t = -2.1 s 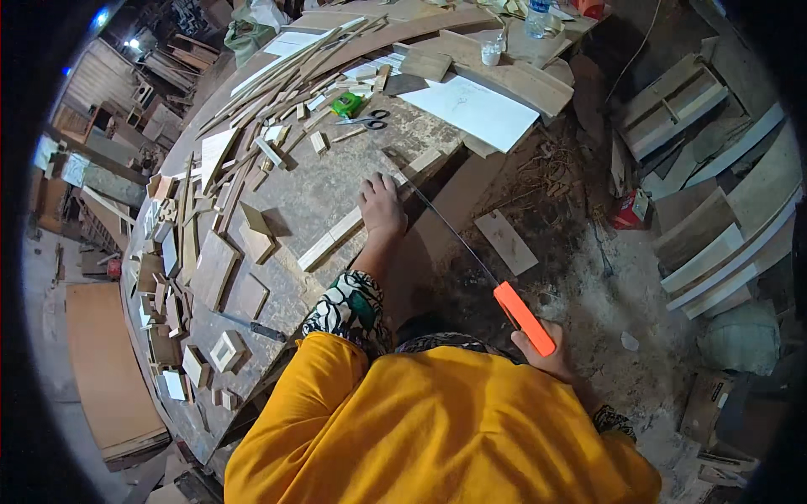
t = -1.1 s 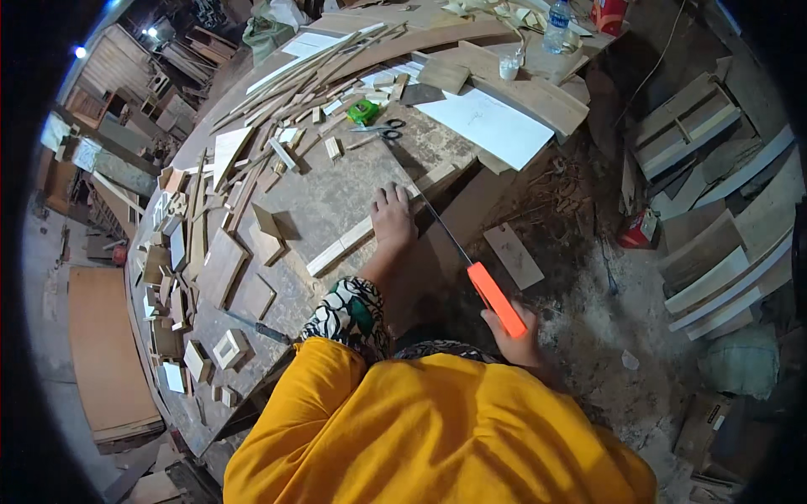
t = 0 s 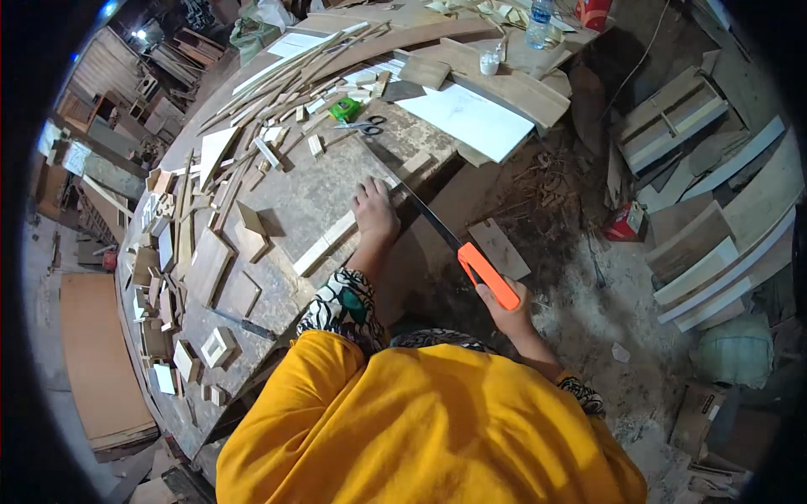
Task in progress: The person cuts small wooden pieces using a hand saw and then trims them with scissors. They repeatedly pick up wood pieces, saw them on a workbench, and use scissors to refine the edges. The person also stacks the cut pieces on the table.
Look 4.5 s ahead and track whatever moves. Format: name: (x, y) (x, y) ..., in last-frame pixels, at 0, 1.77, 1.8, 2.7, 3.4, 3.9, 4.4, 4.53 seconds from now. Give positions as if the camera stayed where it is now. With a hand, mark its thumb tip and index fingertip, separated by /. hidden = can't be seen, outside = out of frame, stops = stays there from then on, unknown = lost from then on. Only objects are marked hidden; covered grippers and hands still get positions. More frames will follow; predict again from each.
hand saw with orange handle: (449, 236) (462, 255) (453, 246) (431, 250) (450, 273) (456, 265) (448, 256) (434, 235)
right hand: (477, 289)/(492, 297) (488, 312)/(495, 311) (480, 303)/(490, 306) (455, 312)/(471, 318) (475, 334)/(492, 342) (485, 329)/(498, 333) (477, 312)/(491, 314) (470, 296)/(483, 297)

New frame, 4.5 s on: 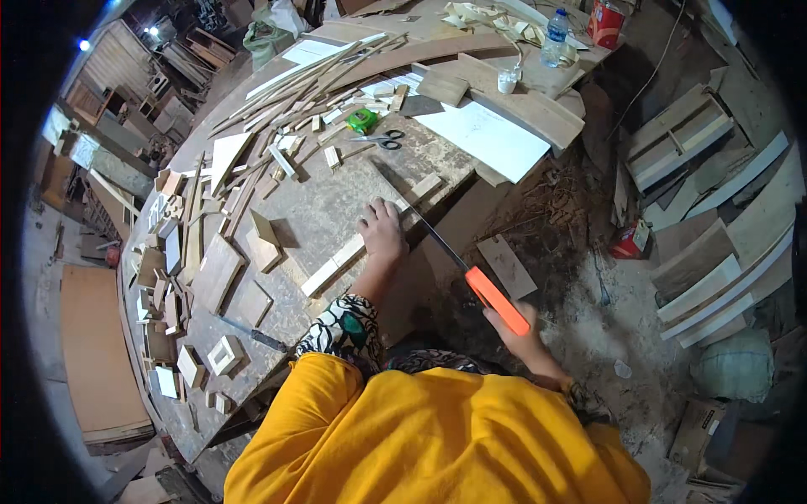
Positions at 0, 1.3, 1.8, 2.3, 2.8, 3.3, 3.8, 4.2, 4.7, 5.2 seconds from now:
hand saw with orange handle: (453, 255) (478, 278) (491, 276) (465, 233) (446, 168) (439, 87) (406, 97) (404, 104) stops
long pale wooden strip: (372, 234) (372, 236) (378, 239) (361, 210) (330, 186) (334, 178) (341, 185) (332, 213) (313, 259) (302, 310)
left hand: (395, 233)/(387, 206) (391, 225)/(385, 202) (410, 232)/(392, 202) (383, 196)/(386, 177) (355, 169)/(357, 152) (343, 168)/(340, 168) (341, 166)/(348, 169) (348, 197)/(329, 189) (337, 244)/(319, 220) (322, 290)/(299, 277)
right hand: (486, 315)/(498, 317) (508, 332)/(520, 336) (534, 339)/(543, 335) (517, 298)/(528, 298) (526, 198)/(530, 208) (506, 107)/(518, 114) (453, 120)/(457, 114) (443, 144)/(426, 116) (350, 203)/(337, 203) (317, 259)/(309, 257)

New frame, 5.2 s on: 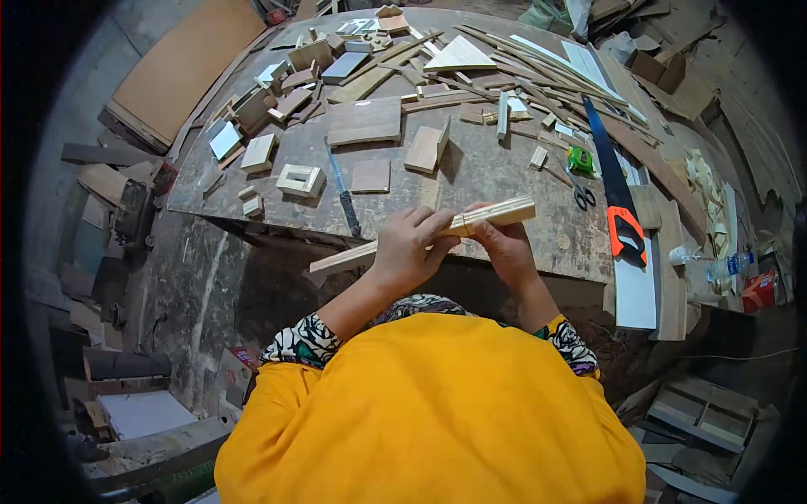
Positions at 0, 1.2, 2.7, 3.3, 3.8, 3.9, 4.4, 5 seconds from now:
long pale wooden strip: (422, 236) (391, 248) (440, 218) (450, 214) (460, 206) (460, 206) (468, 206) (469, 205)
black-handled scissors: (579, 190) (579, 190) (577, 196) (543, 218) (522, 222) stops
left hand: (454, 241)/(452, 214) (397, 215)/(408, 230) (437, 185)/(452, 198) (451, 178)/(458, 189) (465, 179)/(469, 195) (465, 178)/(470, 195) (473, 181)/(476, 199) (479, 192)/(483, 202)
right hand: (481, 221)/(471, 209) (464, 215)/(453, 219) (582, 206)/(584, 199) (556, 239)/(546, 225) (533, 244)/(523, 229) (532, 243)/(522, 229) (531, 241)/(524, 228) (528, 247)/(518, 231)

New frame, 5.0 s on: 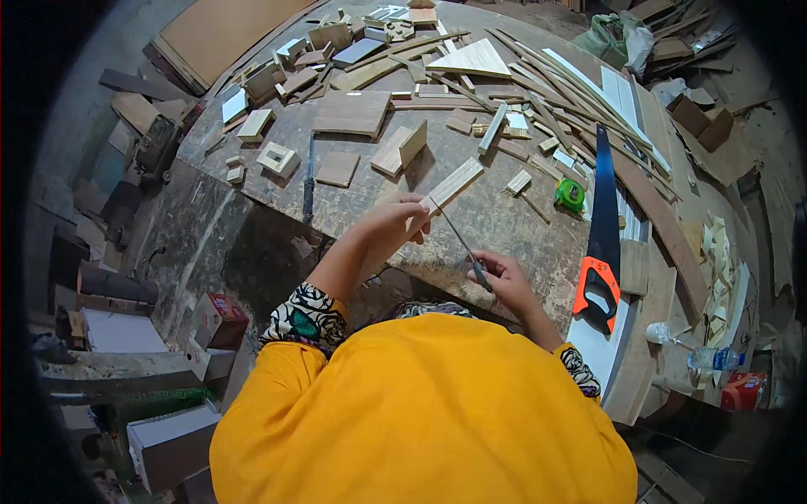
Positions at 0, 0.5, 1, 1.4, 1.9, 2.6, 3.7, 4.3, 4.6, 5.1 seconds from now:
long pale wooden strip: (414, 218) (409, 214) (415, 212) (415, 213) (403, 186) (416, 216) (395, 241) (340, 240) (354, 224) (400, 206)
black-handled scissors: (467, 251) (469, 247) (473, 244) (477, 237) (477, 257) (465, 243) (439, 281) (410, 314) (466, 263) (573, 194)
left hand: (426, 206)/(432, 217) (440, 208)/(440, 213) (447, 207)/(446, 192) (452, 203)/(449, 192) (429, 175)/(423, 174) (440, 210)/(439, 218) (413, 237)/(422, 243) (372, 225)/(366, 214) (380, 215)/(372, 222) (412, 168)/(418, 200)
right hand: (471, 276)/(467, 256) (469, 276)/(471, 258) (470, 270)/(474, 253) (478, 258)/(471, 257) (472, 284)/(475, 271) (461, 266)/(463, 255) (437, 299)/(448, 279) (408, 323)/(412, 321) (470, 284)/(484, 272) (569, 207)/(577, 207)

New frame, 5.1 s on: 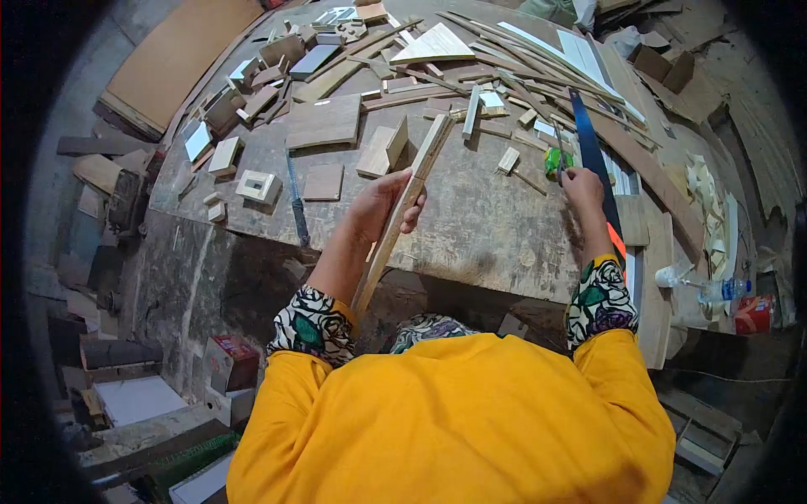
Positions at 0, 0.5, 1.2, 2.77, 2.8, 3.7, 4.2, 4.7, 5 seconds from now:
hand saw with orange handle: (600, 179) (600, 179) (600, 179) (598, 201) (599, 199) (617, 209) (542, 285) (512, 339) (521, 342)
long pale wooden strip: (403, 208) (433, 175) (446, 201) (459, 220) (460, 219) (459, 219) (467, 223) (474, 246) (488, 244)
black-handled scissors: (561, 161) (545, 160) (551, 182) stops
left hand: (407, 167)/(420, 198) (443, 138)/(460, 166) (476, 170)/(480, 210) (493, 229)/(498, 210) (493, 230)/(498, 209) (494, 227)/(495, 210) (495, 236)/(504, 221) (504, 271)/(513, 257) (517, 264)/(526, 253)
right hand: (560, 175)/(566, 173) (561, 181)/(567, 168) (491, 172)/(493, 148) (583, 267)/(593, 248) (583, 268)/(592, 249) (618, 275)/(620, 280) (539, 358)/(540, 368) (477, 398)/(480, 404) (486, 397)/(487, 405)

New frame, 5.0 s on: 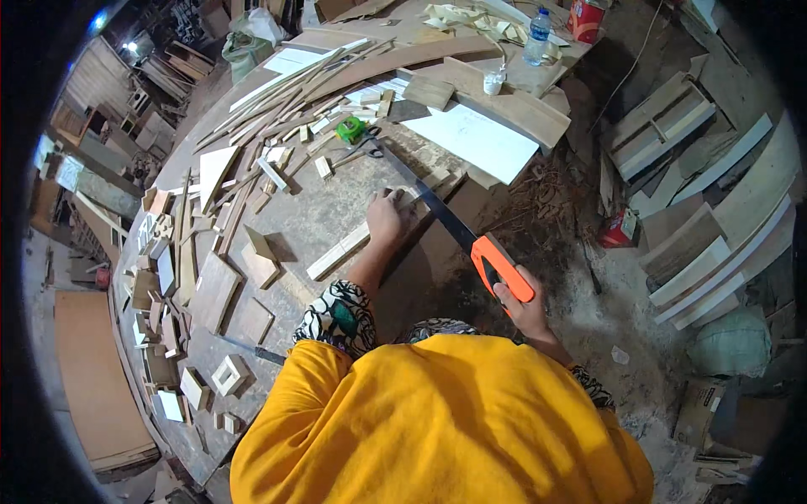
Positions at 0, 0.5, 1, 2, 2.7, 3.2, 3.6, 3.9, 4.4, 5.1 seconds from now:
long pale wooden strip: (380, 223) (383, 216) (383, 217) (391, 208) (384, 216) stops
left hand: (406, 207)/(402, 195) (409, 203)/(403, 189) (413, 200)/(404, 190) (368, 150)/(346, 138) (383, 224)/(374, 214) (396, 211)/(387, 192) (356, 227)/(352, 215) (359, 228)/(353, 219) (414, 199)/(407, 184) (416, 200)/(410, 186)
right hand: (497, 285)/(508, 289) (495, 284)/(510, 283) (485, 296)/(498, 288) (487, 301)/(492, 292) (485, 291)/(492, 295) (478, 297)/(489, 301) (478, 300)/(486, 302) (478, 301)/(485, 303) (474, 304)/(482, 305) (471, 300)/(480, 305)

